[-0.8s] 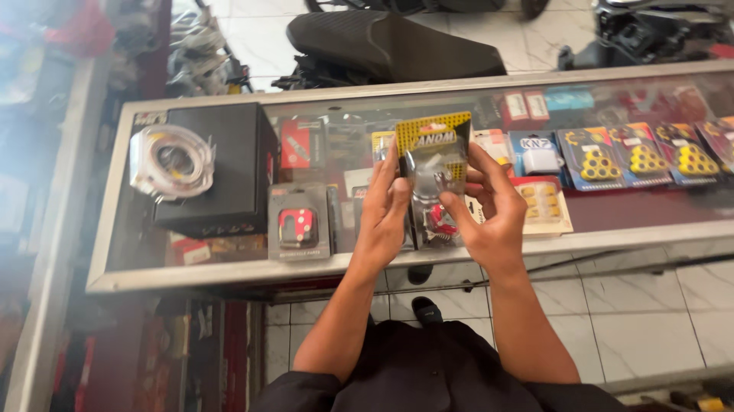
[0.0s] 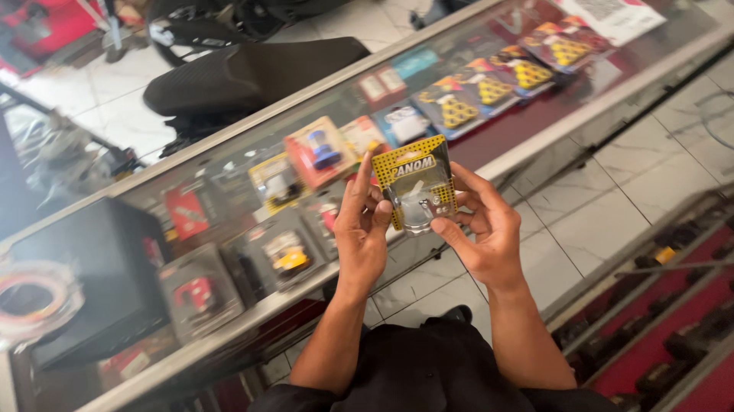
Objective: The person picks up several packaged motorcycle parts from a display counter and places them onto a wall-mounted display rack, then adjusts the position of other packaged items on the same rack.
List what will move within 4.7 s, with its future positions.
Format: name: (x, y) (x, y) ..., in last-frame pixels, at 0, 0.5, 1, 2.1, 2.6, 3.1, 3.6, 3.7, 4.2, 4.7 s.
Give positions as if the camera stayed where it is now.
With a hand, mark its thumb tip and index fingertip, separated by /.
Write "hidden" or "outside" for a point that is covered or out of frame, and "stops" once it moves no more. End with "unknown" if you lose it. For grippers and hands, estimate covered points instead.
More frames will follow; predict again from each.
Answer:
yellow Panom bulb blister pack: (415, 184) (590, 240) outside outside outside outside outside outside outside outside
left hand: (392, 203)/(367, 161) (545, 252)/(564, 188) (725, 336)/outside outside outside outside outside outside outside outside
right hand: (433, 220)/(453, 165) (592, 278)/(637, 241) outside outside outside outside outside outside outside outside

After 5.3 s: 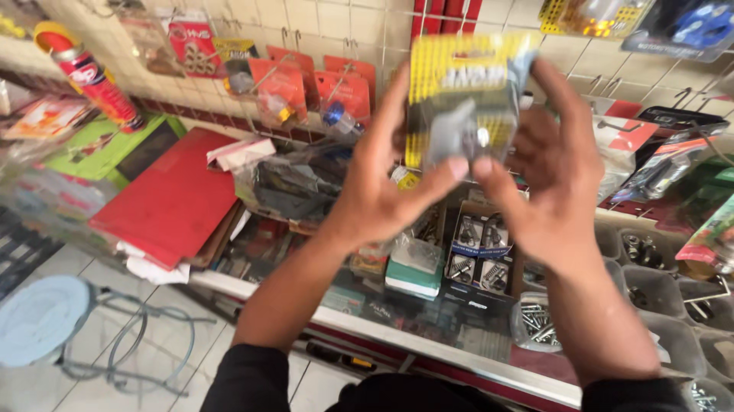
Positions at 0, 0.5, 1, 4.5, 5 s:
yellow Panom bulb blister pack: (468, 103) outside outside hidden hidden
left hand: (460, 167)/(410, 63) outside unknown
right hand: (479, 158)/(546, 59) outside outside unknown

